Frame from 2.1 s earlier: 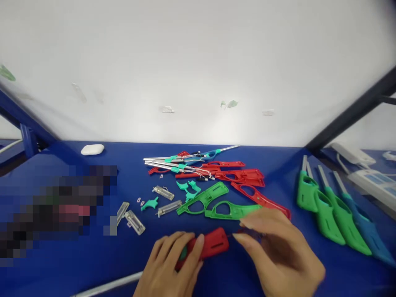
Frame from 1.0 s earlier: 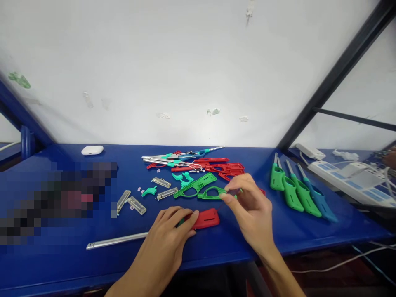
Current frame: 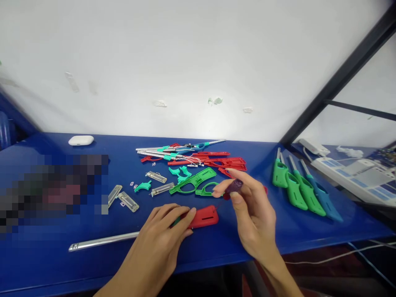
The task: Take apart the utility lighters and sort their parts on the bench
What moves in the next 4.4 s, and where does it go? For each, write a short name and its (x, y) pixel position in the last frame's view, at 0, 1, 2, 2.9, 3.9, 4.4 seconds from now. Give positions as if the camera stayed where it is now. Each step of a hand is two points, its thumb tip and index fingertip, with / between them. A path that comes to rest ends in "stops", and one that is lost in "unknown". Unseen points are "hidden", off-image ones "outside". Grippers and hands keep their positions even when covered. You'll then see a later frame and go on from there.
purple-handled screwdriver: (234, 188) (234, 192) (235, 190) (231, 188) (229, 207) (226, 206)
right hand: (232, 192)/(229, 176) (217, 196)/(235, 184) (232, 194)/(243, 186) (226, 195)/(235, 175) (214, 207)/(217, 211) (210, 206)/(215, 210)

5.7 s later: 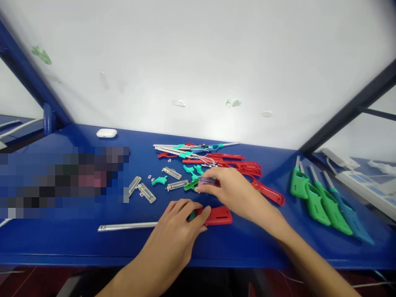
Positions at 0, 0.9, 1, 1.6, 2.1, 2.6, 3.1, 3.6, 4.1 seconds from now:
purple-handled screwdriver: (208, 181) (245, 216) (242, 218) (248, 215) (266, 218) (296, 230) (291, 226) (291, 221) (314, 227)
red lighter body shell: (209, 216) (211, 217) (212, 218) (209, 212) (226, 225) (240, 232) (237, 232) (244, 233) (258, 233)
metal nozzle tube with teal collar: (130, 226) (130, 226) (129, 225) (122, 211) (130, 216) (134, 214) (129, 219) (136, 220) (199, 220)
teal trigger: hidden hidden hidden hidden (214, 224) (225, 233) (223, 232) (229, 231) (243, 231)
left hand: (200, 221)/(212, 211) (200, 223)/(211, 212) (199, 223)/(211, 212) (174, 213)/(188, 201) (177, 219)/(195, 219) (176, 220)/(201, 216) (171, 223)/(195, 223) (194, 226)/(205, 217) (190, 222)/(202, 215)
right hand: (197, 185)/(203, 189) (224, 216)/(224, 204) (222, 222)/(219, 210) (231, 207)/(228, 209) (236, 211)/(236, 221) (250, 213)/(256, 242) (248, 217)/(250, 237) (253, 208)/(243, 223) (275, 212)/(263, 229)

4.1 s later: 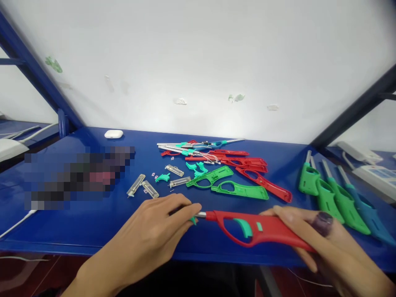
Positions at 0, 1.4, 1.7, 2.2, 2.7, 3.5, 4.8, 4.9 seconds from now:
purple-handled screwdriver: (322, 224) (271, 217) (269, 215) (262, 217) (259, 217) stops
red lighter body shell: (260, 229) (230, 215) (227, 216) (221, 219) (217, 218) stops
red lighter cover shell: hidden hidden hidden (222, 203) (177, 159) (211, 156) (219, 165) (219, 165)
metal nozzle tube with teal collar: (199, 214) (142, 218) (140, 219) (147, 225) (154, 231) (152, 231) (171, 220) (170, 221)
teal trigger: (244, 227) (215, 213) (213, 213) (210, 220) (208, 218) (207, 218) (187, 187) (182, 184)
left hand: (190, 217)/(203, 210) (193, 215)/(204, 215) (195, 211)/(199, 217) (189, 202)/(196, 206) (160, 173)/(160, 171) (194, 143)/(195, 143) (180, 189)/(183, 183) (178, 188)/(182, 179)
right hand: (279, 208)/(267, 226) (251, 210)/(241, 196) (253, 208)/(239, 196) (246, 211)/(236, 201) (243, 209)/(235, 199) (243, 211)/(233, 200) stops

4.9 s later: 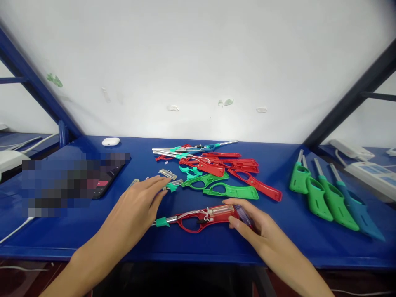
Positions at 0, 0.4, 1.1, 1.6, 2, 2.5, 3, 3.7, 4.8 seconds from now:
purple-handled screwdriver: (244, 216) (244, 217) (244, 217) (244, 217) (244, 223) (256, 211) hidden hidden hidden
metal nozzle tube with teal collar: (158, 223) (115, 232) (133, 226) (131, 227) (134, 227) (123, 224) (126, 228) stops
clear fuel tank: (220, 210) (220, 211) (220, 212) (220, 210) (221, 216) (239, 203) (206, 217) (207, 221) (207, 211)
left hand: (167, 191)/(172, 183) (176, 221)/(182, 210) (193, 219)/(201, 223) (191, 217)/(199, 216) (192, 215)/(204, 208) (180, 209)/(192, 211) (194, 215)/(200, 210) (195, 215)/(201, 220) (158, 197)/(160, 195)
right hand: (229, 213)/(223, 202) (228, 215)/(224, 203) (227, 215)/(224, 205) (227, 216)/(223, 206) (222, 218)/(222, 210) (237, 204)/(234, 204) (223, 222)/(210, 216) (228, 224)/(214, 225) (220, 216)/(215, 215)

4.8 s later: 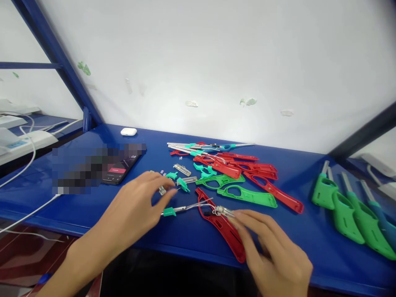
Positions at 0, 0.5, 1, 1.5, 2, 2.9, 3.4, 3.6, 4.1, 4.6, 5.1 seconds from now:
metal nozzle tube with teal collar: (168, 212) (173, 204) (216, 161) (224, 167) stops
clear fuel tank: (225, 212) (226, 219) (233, 234) (254, 222) (192, 204) (187, 191) stops
left hand: (175, 190)/(175, 188) (178, 202)/(178, 204) (217, 164)/(214, 166) (231, 187)/(236, 179) (189, 208)/(192, 201) (183, 194)/(191, 186) (180, 189)/(186, 185) (182, 190)/(188, 184) (209, 187)/(215, 171) (198, 192)/(213, 174) (186, 183)/(197, 171)
right hand: (240, 219)/(234, 217) (243, 228)/(234, 222) (251, 243)/(234, 234) (271, 229)/(255, 223) (255, 223)/(238, 217) (249, 221)/(237, 209) (252, 219)/(237, 206) (252, 218)/(238, 206) (250, 218)/(236, 207) (249, 217)/(237, 205) (247, 215)/(237, 202)

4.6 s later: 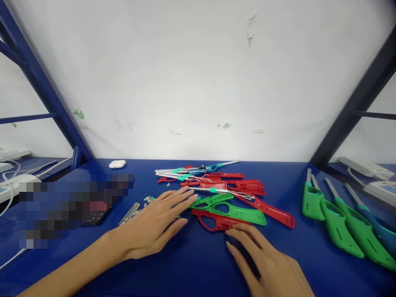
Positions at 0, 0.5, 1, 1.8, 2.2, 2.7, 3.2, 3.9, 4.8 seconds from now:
purple-handled screwdriver: hidden hidden hidden (284, 218) (289, 221) stops
red lighter body shell: (220, 222) (220, 222) (226, 201) (226, 208) stops
half-open blue lighter: (212, 167) (212, 167) (212, 167) (212, 167) (212, 167) (212, 167) (206, 165) (218, 137) (190, 161)
green lighter shell half: (212, 200) (212, 200) (213, 188) (213, 189) (212, 190) (214, 185) stops
left hand: (183, 222)/(197, 199) (171, 213)/(183, 198) (218, 230)/(217, 201) (238, 185)/(237, 176) (214, 180)/(215, 168) (203, 174)/(202, 167) (203, 164)/(203, 159) (217, 145)/(216, 139) (192, 171)/(192, 165)
right hand: (237, 244)/(226, 232) (238, 242)/(227, 228) (239, 222)/(227, 211) (274, 212)/(269, 205) (277, 212)/(273, 206) (278, 213)/(272, 208) (277, 215)/(271, 209) stops

